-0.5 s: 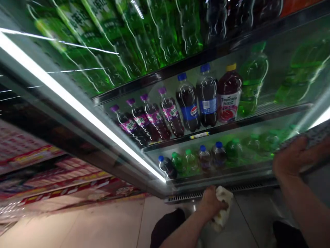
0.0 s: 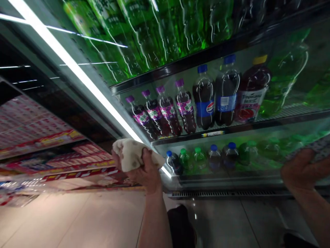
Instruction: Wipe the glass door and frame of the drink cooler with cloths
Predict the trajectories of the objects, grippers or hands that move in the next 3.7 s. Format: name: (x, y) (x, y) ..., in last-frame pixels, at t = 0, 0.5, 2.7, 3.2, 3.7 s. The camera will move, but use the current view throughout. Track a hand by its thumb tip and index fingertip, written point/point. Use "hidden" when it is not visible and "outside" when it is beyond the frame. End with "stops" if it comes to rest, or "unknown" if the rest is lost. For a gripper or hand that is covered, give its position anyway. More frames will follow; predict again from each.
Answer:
cream polka-dot cloth: (133, 154) (213, 165) hidden hidden (187, 161)
gray textured cloth: (316, 149) (281, 150) hidden (303, 148) (227, 154)
left hand: (148, 154)/(126, 151) (215, 172)/(213, 161) unknown
right hand: (302, 153)/outside (244, 166)/(257, 155) unknown

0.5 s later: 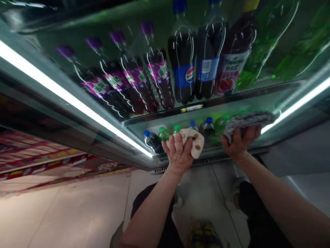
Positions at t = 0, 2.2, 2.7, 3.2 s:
cream polka-dot cloth: (191, 141) hidden hidden (165, 140)
gray textured cloth: (247, 122) hidden (267, 117) (204, 129)

